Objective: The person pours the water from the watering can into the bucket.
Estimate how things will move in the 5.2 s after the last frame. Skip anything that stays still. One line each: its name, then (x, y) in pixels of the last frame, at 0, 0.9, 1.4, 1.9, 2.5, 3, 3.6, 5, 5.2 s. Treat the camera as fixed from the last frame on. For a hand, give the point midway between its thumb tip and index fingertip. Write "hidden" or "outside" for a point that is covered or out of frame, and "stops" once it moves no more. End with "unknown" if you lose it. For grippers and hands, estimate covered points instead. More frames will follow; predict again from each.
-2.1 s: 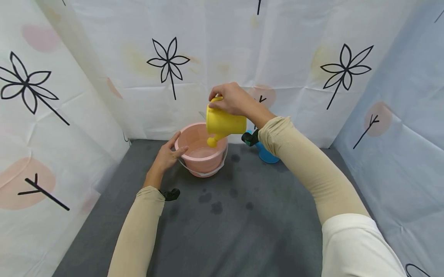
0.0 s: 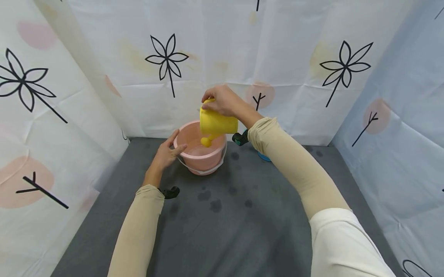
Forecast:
yellow watering can: (219, 122) (227, 123) (234, 129) (238, 130) (242, 137) (254, 143) (284, 145) (324, 158) (325, 160)
right hand: (200, 105) (221, 105) (234, 112) (247, 115) (257, 128) (274, 136) (308, 145) (342, 160) (343, 163)

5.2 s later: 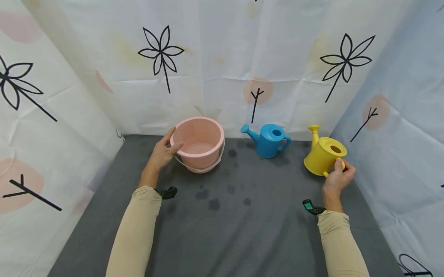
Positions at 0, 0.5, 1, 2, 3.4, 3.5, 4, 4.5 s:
right hand: (342, 160) (340, 164) (336, 167) (315, 154) (286, 138) (286, 138) (282, 143) (282, 143)

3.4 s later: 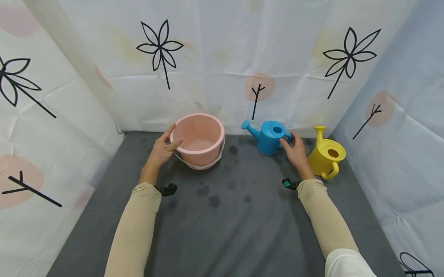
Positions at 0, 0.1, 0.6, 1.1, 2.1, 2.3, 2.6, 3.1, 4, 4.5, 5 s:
blue watering can: (271, 138) (271, 138) (269, 140) (268, 143) (271, 147) (272, 144) (273, 138) (269, 134) (251, 138) (247, 138) (245, 136)
right hand: (287, 135) (287, 135) (283, 140) (283, 141) (288, 137) (289, 135) (293, 129) (290, 124) (268, 125) (260, 123) (255, 120)

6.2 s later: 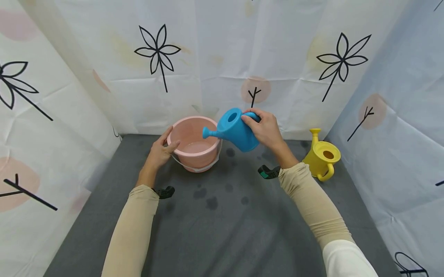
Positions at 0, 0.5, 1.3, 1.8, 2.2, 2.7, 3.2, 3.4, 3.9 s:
right hand: (243, 115) (240, 112) (238, 110) (236, 109) (236, 109) (236, 109) stops

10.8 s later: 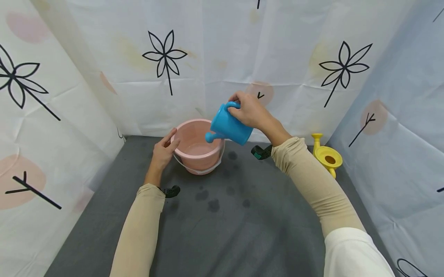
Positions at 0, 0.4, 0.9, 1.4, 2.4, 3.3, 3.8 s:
blue watering can: (232, 125) (232, 124) (232, 123) (231, 123) (228, 120) (227, 118) (226, 117)
right hand: (229, 105) (226, 104) (224, 102) (220, 102) (217, 100) (214, 98) (212, 98)

